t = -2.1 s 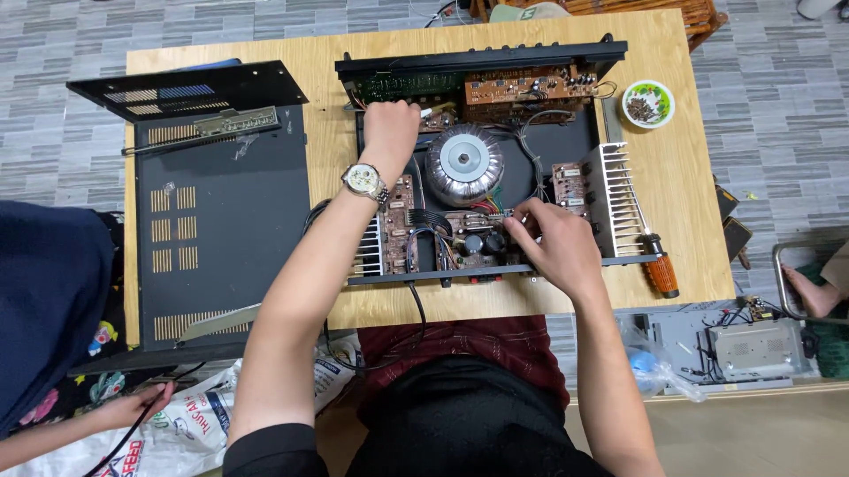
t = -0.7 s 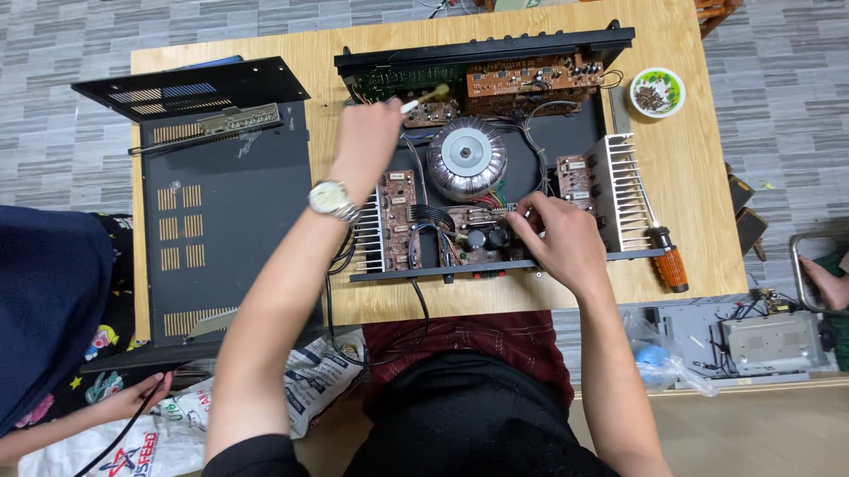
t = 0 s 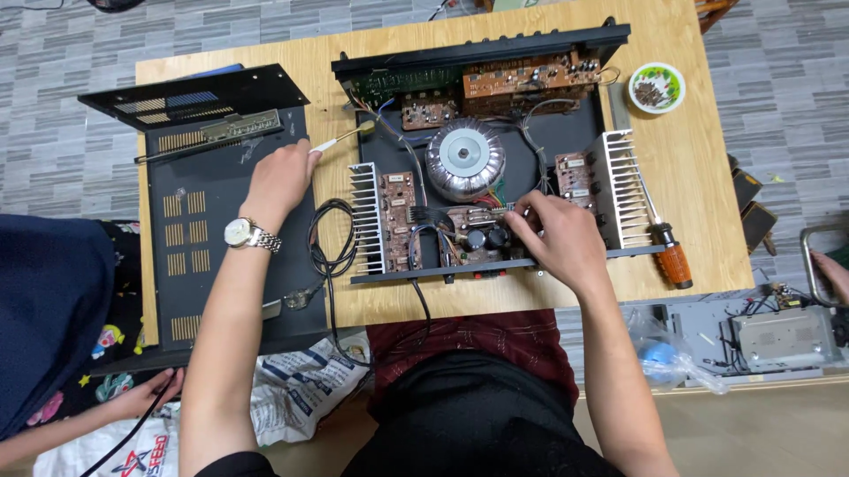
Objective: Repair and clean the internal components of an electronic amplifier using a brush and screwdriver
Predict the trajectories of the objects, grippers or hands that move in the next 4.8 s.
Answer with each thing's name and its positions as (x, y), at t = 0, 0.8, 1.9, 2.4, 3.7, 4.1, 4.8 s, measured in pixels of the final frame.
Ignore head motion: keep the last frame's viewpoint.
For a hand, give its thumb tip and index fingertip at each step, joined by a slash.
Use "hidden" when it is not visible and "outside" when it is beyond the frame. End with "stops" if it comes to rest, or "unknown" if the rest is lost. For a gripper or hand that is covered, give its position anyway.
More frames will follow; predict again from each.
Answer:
white-handled brush with yellow bristles: (332, 140) (373, 120) (380, 126) (390, 117) (382, 130) (370, 141) (361, 157)
left hand: (319, 154)/(305, 161) (360, 133)/(350, 136) (361, 139)/(352, 139) (369, 132)/(359, 135) (368, 145)/(361, 146) (350, 162)/(345, 163) (340, 174)/(334, 176)

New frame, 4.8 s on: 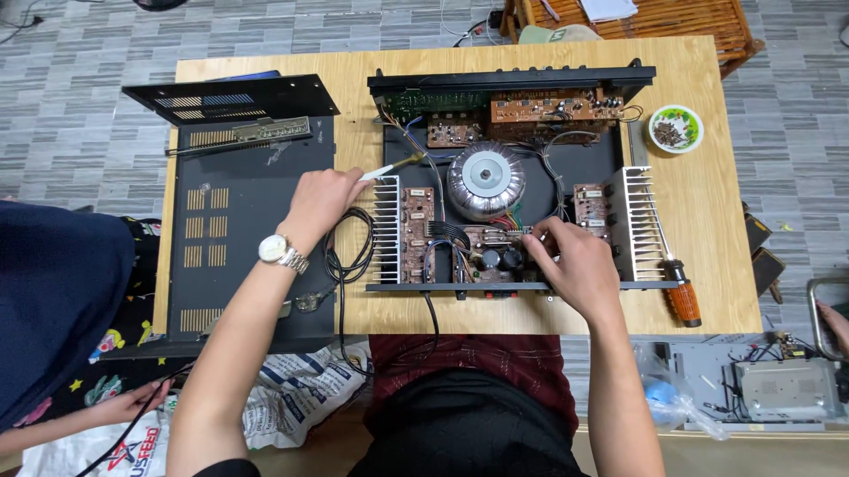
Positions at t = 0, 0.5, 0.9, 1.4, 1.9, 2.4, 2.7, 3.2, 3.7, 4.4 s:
white-handled brush with yellow bristles: (385, 170) (406, 150) (398, 165) (414, 143) (407, 170) (320, 198) (367, 237) (508, 198) (496, 117) (487, 133)
left hand: (362, 184)/(356, 186) (393, 165)/(384, 168) (372, 181)/(374, 176) (399, 155)/(389, 161) (371, 188)/(373, 185) (295, 221)/(298, 222) (355, 281)/(364, 270) (476, 257)/(470, 230) (447, 237)/(436, 226) (447, 237)/(437, 226)
right hand: (529, 239)/(536, 241) (528, 239)/(537, 243) (528, 239)/(536, 241) (528, 240)/(535, 239) (529, 242)/(537, 240) (527, 244)/(536, 237) (511, 249)/(512, 245) (512, 231)/(517, 236) (511, 134)/(520, 131) (506, 138)/(510, 137)

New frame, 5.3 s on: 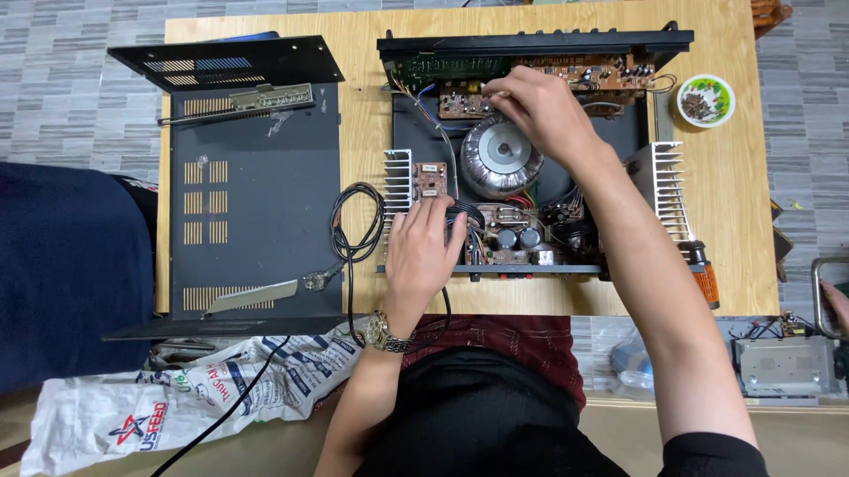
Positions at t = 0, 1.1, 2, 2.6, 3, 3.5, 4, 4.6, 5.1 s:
white-handled brush with yellow bristles: (494, 95) (480, 118) (495, 93) (493, 103) (488, 103) (481, 108) (482, 103) (462, 99) (480, 100)
right hand: (490, 100)/(486, 87) (474, 130)/(471, 120) (494, 95)/(494, 91) (491, 107)/(489, 99) (486, 109)/(483, 100) (473, 113)/(474, 108) (474, 103)/(474, 102) (469, 113)/(459, 104) (479, 111)/(477, 104)

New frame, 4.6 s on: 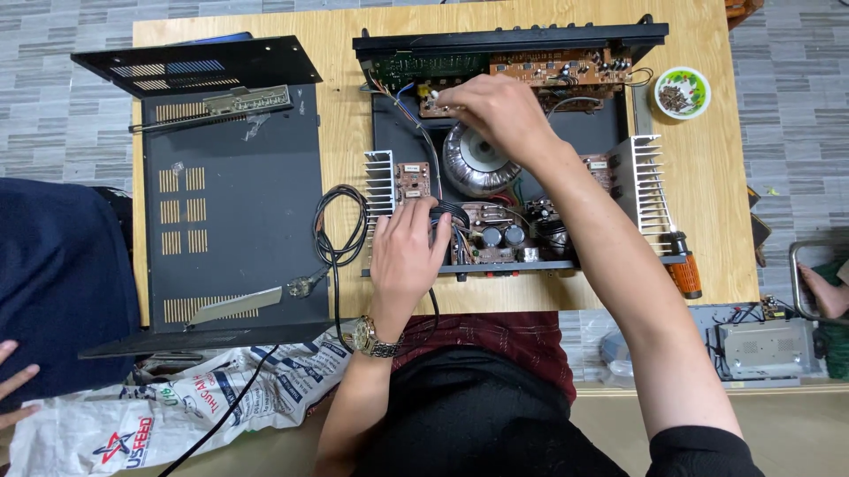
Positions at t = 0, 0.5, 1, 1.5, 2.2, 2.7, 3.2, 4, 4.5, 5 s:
white-handled brush with yellow bristles: (442, 98) (459, 99) (464, 90) (463, 93) (459, 93) (472, 90) (458, 85) (466, 80) (465, 91) (467, 61)
right hand: (449, 112)/(438, 103) (458, 110)/(456, 103) (479, 97)/(472, 93) (469, 112)/(460, 97) (467, 96)/(463, 91) (485, 89)/(476, 84) (468, 88)/(461, 86) (486, 72)/(493, 83) (479, 91)/(491, 84) (496, 57)/(510, 62)

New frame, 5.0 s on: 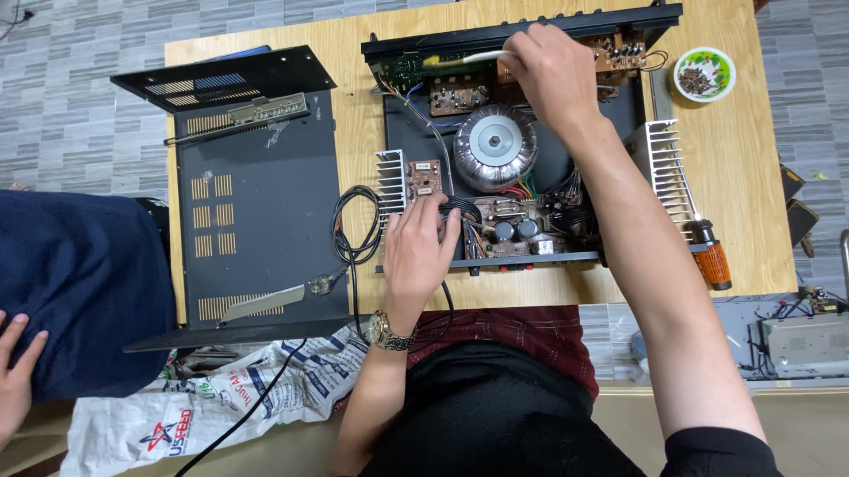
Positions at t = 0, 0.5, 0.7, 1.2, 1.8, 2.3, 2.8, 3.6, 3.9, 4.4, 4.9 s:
white-handled brush with yellow bristles: (475, 57) (482, 55) (495, 59) (503, 57) (511, 43) (516, 43) (513, 52) (453, 59) (413, 59) (514, 37) (515, 37)
right hand: (504, 51)/(518, 55) (510, 51)/(524, 52) (519, 56)/(535, 53) (528, 52)/(539, 48) (536, 29)/(551, 28) (536, 29)/(546, 25) (528, 37)/(531, 37) (467, 51)/(471, 45) (421, 51)/(424, 48) (554, 13)/(549, 17) (542, 21)/(553, 9)

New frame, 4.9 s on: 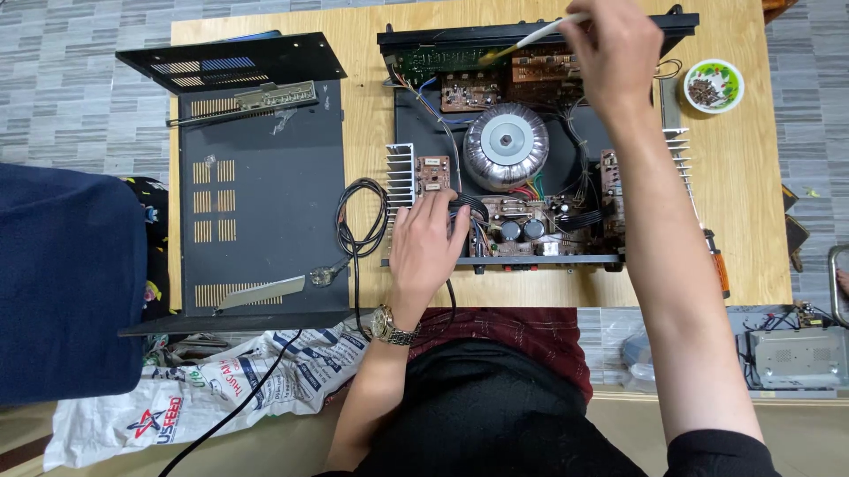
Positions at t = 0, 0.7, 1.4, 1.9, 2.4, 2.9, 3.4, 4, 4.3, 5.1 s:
white-handled brush with yellow bristles: (533, 37) (479, 56) (465, 75) (467, 65) (462, 72) (462, 72) (471, 67) (472, 79) (460, 83) (462, 82)
left hand: (466, 208)/(455, 197) (466, 208)/(455, 196) (465, 210)/(455, 197) (466, 209)/(454, 199) (612, 331)/(641, 307) (617, 286)/(637, 259) (454, 243)/(458, 228) (513, 221)/(522, 197) (497, 211)/(510, 190) (480, 207)/(476, 192)
right hand: (562, 23)/(574, 12) (504, 54)/(521, 56) (493, 77)/(513, 81) (501, 66)/(512, 69) (497, 70)/(505, 76) (497, 71)/(508, 74) (502, 64)/(512, 68) (501, 75)/(511, 74) (484, 80)/(492, 80) (486, 82)/(502, 86)

